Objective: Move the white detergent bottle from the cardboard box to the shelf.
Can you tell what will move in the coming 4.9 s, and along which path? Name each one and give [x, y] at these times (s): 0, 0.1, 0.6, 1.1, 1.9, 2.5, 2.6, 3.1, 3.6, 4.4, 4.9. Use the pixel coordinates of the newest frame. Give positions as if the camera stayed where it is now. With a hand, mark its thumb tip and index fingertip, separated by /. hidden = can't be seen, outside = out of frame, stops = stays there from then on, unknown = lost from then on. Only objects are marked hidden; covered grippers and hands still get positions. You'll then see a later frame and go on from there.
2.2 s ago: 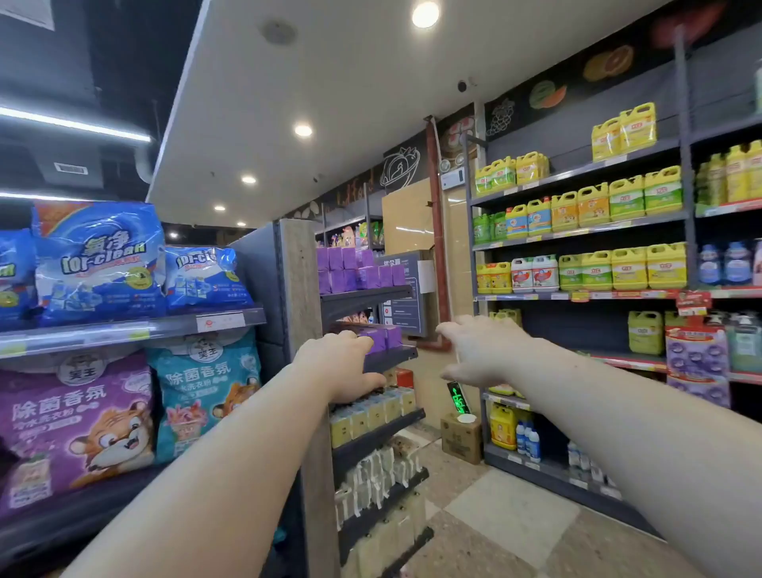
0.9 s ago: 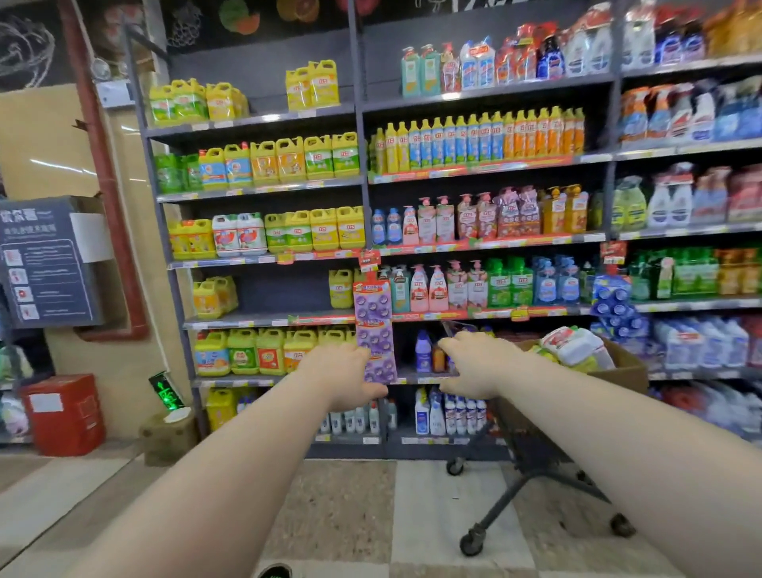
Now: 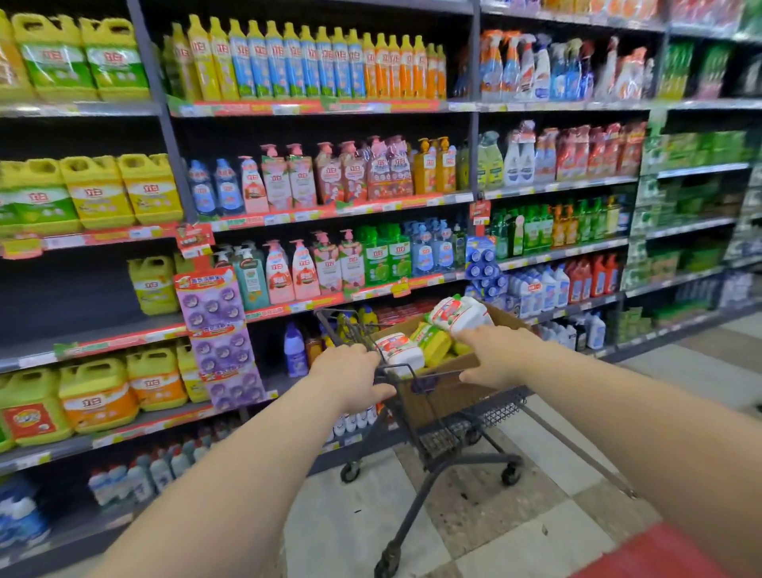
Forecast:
white detergent jug with green pump: [457, 316] [457, 316] [457, 316] [457, 316] [457, 316] [455, 317] [455, 318] [455, 316] [450, 308] [408, 281] [347, 304]
left hand: [395, 386]/[373, 364] [406, 371]/[385, 351] [447, 319]/[429, 307] [464, 303]/[452, 296] [443, 307]/[432, 304] [446, 312]/[438, 325] [448, 312]/[441, 325] [450, 314]/[446, 318] [447, 308]/[438, 306] [408, 284]/[389, 280] [349, 305]/[312, 308]
right hand: [455, 372]/[455, 336] [458, 359]/[460, 328] [477, 309]/[474, 287] [483, 293]/[481, 279] [461, 295]/[460, 288] [451, 310]/[455, 300] [450, 311]/[458, 302] [451, 307]/[453, 305] [447, 300]/[449, 300] [407, 274]/[400, 275] [346, 292]/[335, 294]

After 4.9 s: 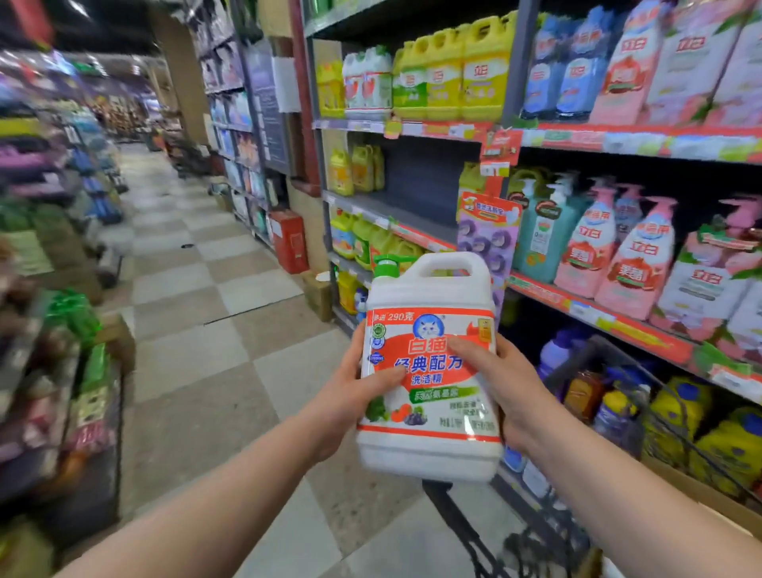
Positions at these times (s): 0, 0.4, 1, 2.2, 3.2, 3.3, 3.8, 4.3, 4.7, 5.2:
white detergent jug with green pump: [430, 369] [258, 306] [258, 233] [323, 188] [358, 174] [358, 172] [362, 172] [362, 174] [366, 172] [367, 170]
left hand: [410, 377]/[386, 325] [240, 313]/[240, 282] [247, 233]/[243, 219] [318, 188]/[322, 184] [356, 177]/[358, 170] [357, 177]/[360, 170] [361, 182]/[365, 171] [348, 153]/[352, 146] [348, 161]/[348, 156] [349, 161]/[349, 156]
right hand: [443, 347]/[447, 333] [268, 285]/[279, 277] [262, 219]/[272, 217] [330, 182]/[339, 186] [363, 171]/[371, 174] [362, 168]/[371, 172] [364, 177]/[375, 171] [364, 186]/[378, 177] [367, 181]/[382, 178] [368, 179]/[381, 176]

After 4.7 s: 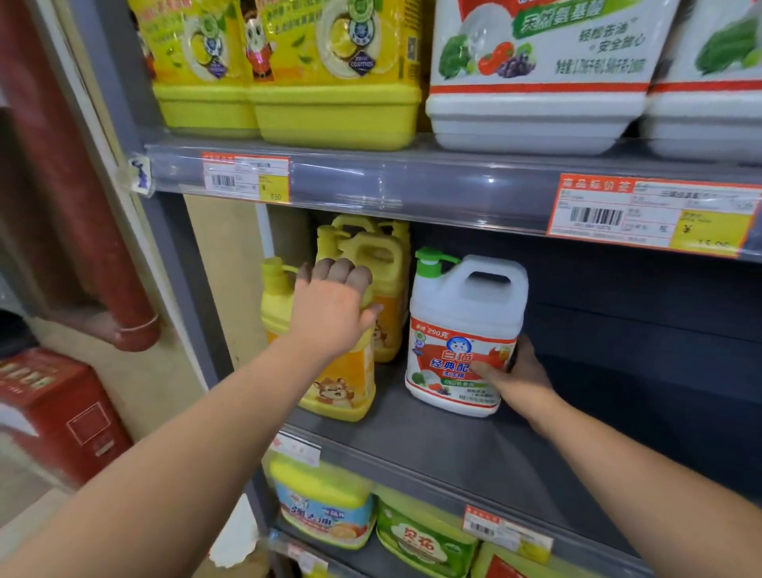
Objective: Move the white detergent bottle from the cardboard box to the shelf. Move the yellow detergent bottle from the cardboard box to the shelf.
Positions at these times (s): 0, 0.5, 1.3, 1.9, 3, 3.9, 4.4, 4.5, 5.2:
white detergent jug with green pump: [464, 335] [452, 322] stops
left hand: [377, 307]/[358, 281] [376, 303]/[360, 278] [451, 341]/[444, 308] outside unknown
right hand: [466, 362]/[497, 333] [456, 349]/[479, 322] [483, 357]/[503, 298] outside unknown

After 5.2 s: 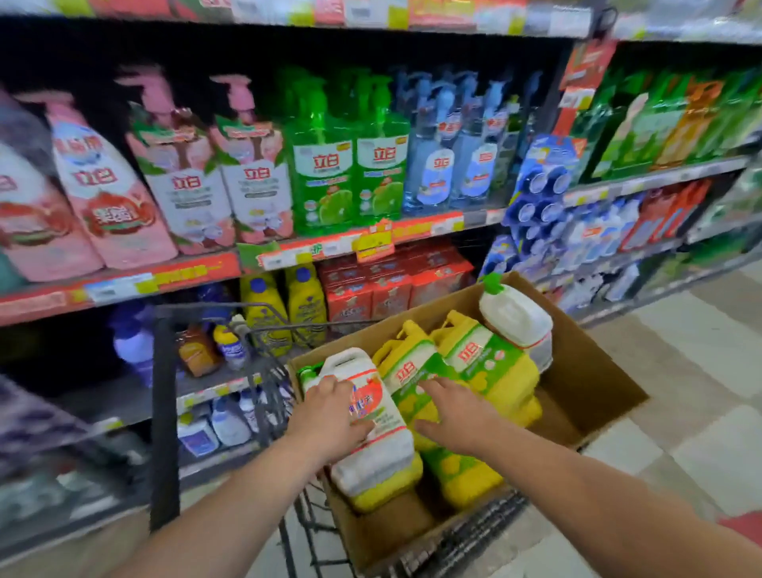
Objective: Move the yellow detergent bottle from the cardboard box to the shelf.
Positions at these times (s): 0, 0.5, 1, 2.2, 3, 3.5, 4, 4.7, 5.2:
white detergent jug with green pump: [363, 421] [355, 414] [352, 419] [331, 433] [349, 373] [253, 395] hidden hidden hidden
left hand: [374, 418]/[349, 384] [357, 414]/[313, 405] [355, 420]/[313, 415] [323, 450]/[290, 438] [348, 391]/[324, 383] [252, 415]/[208, 405] unknown
right hand: [411, 420]/[418, 373] [371, 404]/[380, 382] [350, 408]/[364, 384] [328, 414]/[342, 399] [357, 361]/[351, 333] [256, 372]/[241, 339] unknown

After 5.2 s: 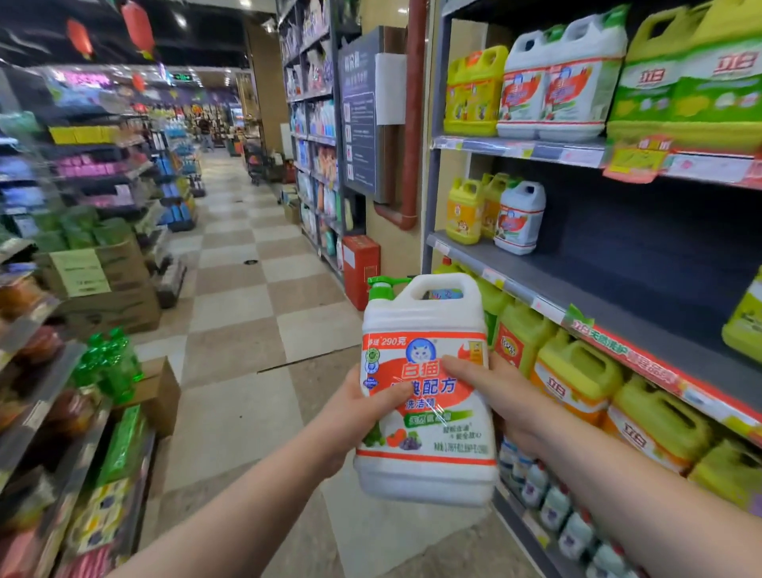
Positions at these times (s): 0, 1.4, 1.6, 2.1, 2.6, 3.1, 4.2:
white detergent jug with green pump: [425, 390] [487, 228] [496, 223] [500, 223] [497, 221] [495, 221] hidden
left hand: [417, 390]/[411, 372] [479, 225]/[480, 223] [486, 229]/[486, 222] [487, 231]/[492, 217] [482, 208]/[484, 187] [481, 204]/[485, 180] [520, 312]/[552, 306]
right hand: [438, 365]/[434, 350] [492, 219]/[503, 219] [499, 221]/[513, 215] [495, 233]/[520, 217] [493, 231]/[507, 221] [488, 229]/[507, 223] [514, 326]/[561, 327]

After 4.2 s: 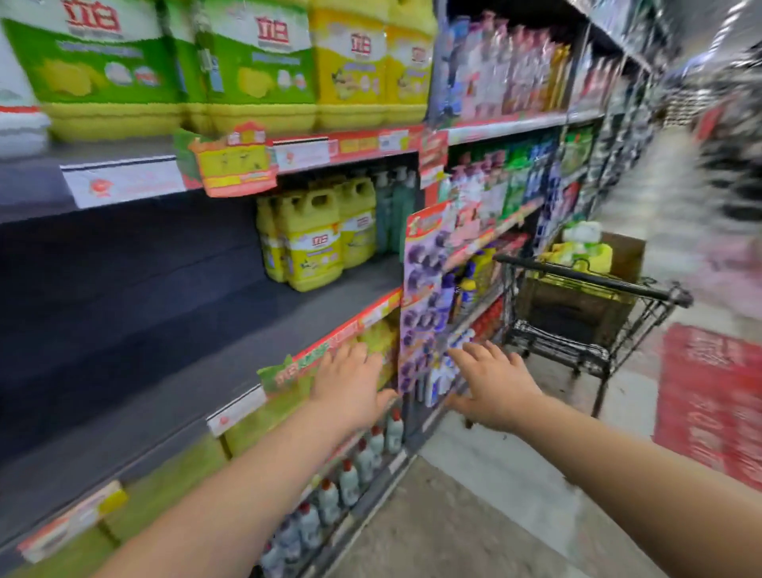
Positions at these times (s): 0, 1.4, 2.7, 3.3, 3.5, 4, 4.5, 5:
white detergent jug with green pump: [582, 234] [582, 234] [582, 234] [582, 234] [588, 238] [573, 248] [596, 218] [591, 224]
left hand: [397, 390]/[380, 354] [742, 320]/[728, 303] [690, 246]/[672, 241] [612, 239]/[593, 237] [603, 237]/[585, 237] [596, 240]/[579, 242] [597, 227]/[575, 227] [611, 207]/[594, 208]
right hand: [440, 393]/[446, 340] outside [722, 234]/[715, 222] [628, 227]/[617, 219] [609, 232]/[600, 221] [589, 240]/[583, 237] [610, 197]/[604, 196] [599, 182]/[592, 186]

